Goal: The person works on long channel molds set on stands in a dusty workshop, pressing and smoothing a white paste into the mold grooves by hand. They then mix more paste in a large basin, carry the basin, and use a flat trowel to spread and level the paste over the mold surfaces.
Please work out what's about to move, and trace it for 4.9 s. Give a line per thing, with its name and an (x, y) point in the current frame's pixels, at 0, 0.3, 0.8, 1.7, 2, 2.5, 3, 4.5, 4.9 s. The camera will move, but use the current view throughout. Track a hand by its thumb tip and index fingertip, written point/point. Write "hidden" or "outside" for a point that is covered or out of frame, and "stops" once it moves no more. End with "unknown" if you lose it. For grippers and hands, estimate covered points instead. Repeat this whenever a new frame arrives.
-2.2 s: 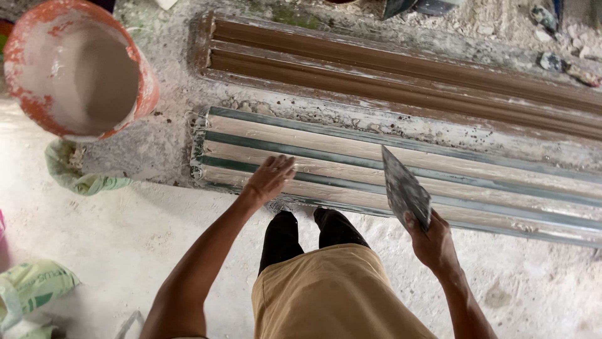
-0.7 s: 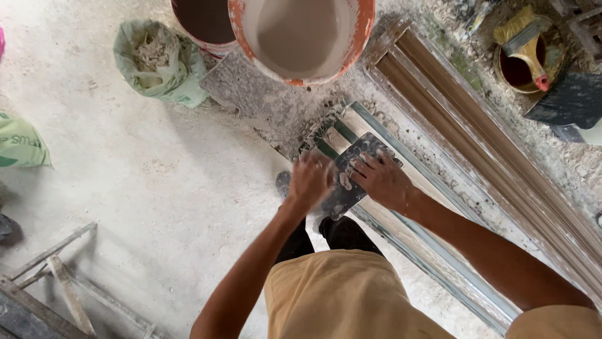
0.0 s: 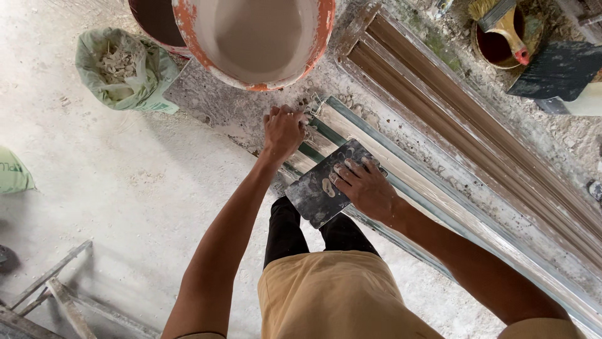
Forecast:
dark flat rectangular scraper: (331, 183) (329, 181) (325, 172) (314, 156) (330, 165) (328, 164) (329, 168) (576, 326) outside
left hand: (301, 126)/(304, 119) (306, 129)/(307, 121) (302, 137)/(310, 119) (333, 194)/(314, 161) (306, 146)/(307, 139) (318, 187)/(307, 162) (344, 188)/(330, 160) outside/(562, 314) outside
right hand: (350, 190)/(335, 176) (347, 188)/(332, 174) (345, 178)/(329, 167) (342, 171)/(317, 151) (344, 173)/(326, 158) (340, 174)/(325, 162) (343, 190)/(347, 168) outside/(592, 333) outside

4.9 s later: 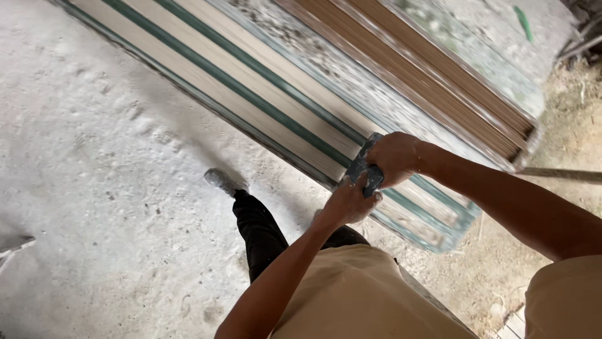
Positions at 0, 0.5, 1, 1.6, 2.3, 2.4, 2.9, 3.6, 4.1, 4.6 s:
dark flat rectangular scraper: (365, 167) (478, 259) (387, 211) outside outside outside outside outside outside outside
left hand: (382, 195)/(368, 171) (472, 275)/(462, 255) (350, 214)/(353, 211) (14, 172)/(20, 142) outside outside outside outside outside outside
right hand: (379, 188)/(383, 173) (486, 268)/(496, 256) (561, 178)/(522, 129) outside outside outside outside outside outside outside

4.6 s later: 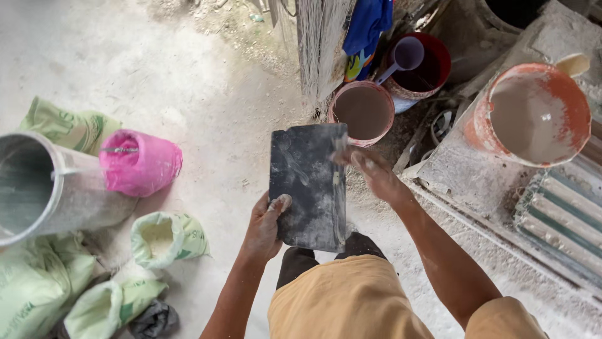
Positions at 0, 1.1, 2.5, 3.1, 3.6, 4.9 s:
dark flat rectangular scraper: (308, 187) (444, 188) (462, 200) stops
orange plastic bucket: (531, 116) (531, 116) (537, 155) (563, 150) (552, 151) (543, 153)
left hand: (278, 200)/(284, 193) (424, 193)/(412, 197) (482, 127)/(470, 130) (500, 125)/(486, 101) (494, 124)/(479, 103) (485, 122)/(473, 107)
right hand: (360, 156)/(339, 160) (480, 280)/(478, 276) (487, 147)/(479, 160) (485, 155)/(476, 168) (493, 142)/(484, 156) (492, 162)/(482, 174)

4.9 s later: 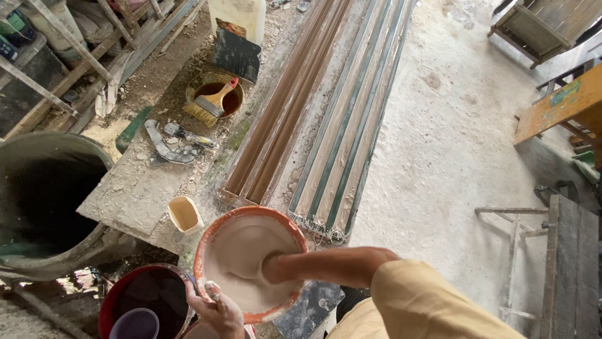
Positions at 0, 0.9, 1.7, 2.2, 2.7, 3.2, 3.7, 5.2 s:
orange plastic bucket: (251, 264) (249, 263) (251, 259) (255, 246) (252, 240) (252, 235) (254, 226) (255, 222)
left hand: (211, 284)/(189, 284) (208, 285)/(190, 284) (209, 284)/(193, 279) (210, 270)/(189, 269) (203, 269)/(188, 263) (199, 271)/(186, 255) (207, 254)/(206, 247) (201, 243)/(204, 248)
right hand: (251, 259)/(260, 255) (227, 252)/(236, 249) (247, 266)/(255, 264) (235, 254)/(242, 253) (224, 262)/(231, 261) (212, 224)/(219, 225) (216, 211)/(223, 212) (222, 215)/(223, 223)

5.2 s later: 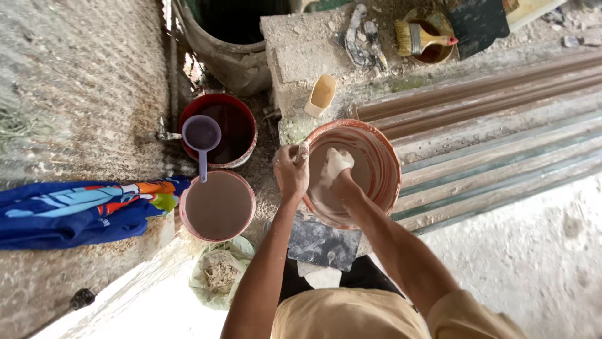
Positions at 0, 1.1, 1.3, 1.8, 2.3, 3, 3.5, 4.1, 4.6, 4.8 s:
orange plastic bucket: (348, 174) (324, 168) (320, 172) (322, 178) (362, 167) (459, 141) (540, 117) outside outside outside
left hand: (305, 145)/(299, 151) (302, 193)/(300, 195) (304, 194)/(301, 200) (313, 200)/(311, 204) (364, 186)/(365, 195) (472, 160)/(478, 164) (566, 132)/(575, 136) outside outside outside
right hand: (334, 144)/(329, 150) (351, 152)/(351, 150) (342, 157)/(345, 154) (339, 160)/(342, 159) (373, 146)/(377, 148) (462, 122)/(462, 123) (534, 100)/(530, 99) outside outside outside

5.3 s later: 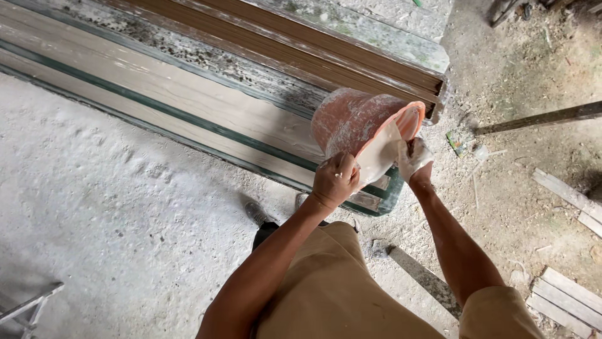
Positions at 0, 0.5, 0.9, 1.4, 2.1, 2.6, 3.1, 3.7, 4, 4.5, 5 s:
orange plastic bucket: (365, 135) (338, 138) (236, 96) (61, 22) outside outside outside outside outside outside outside
left hand: (355, 166)/(350, 167) (315, 166)/(311, 166) (211, 134)/(202, 134) (39, 57)/(24, 55) outside outside outside outside outside outside outside
right hand: (401, 141)/(403, 149) (368, 151)/(374, 156) (278, 115)/(284, 120) (116, 43)/(125, 52) outside outside outside outside outside outside outside

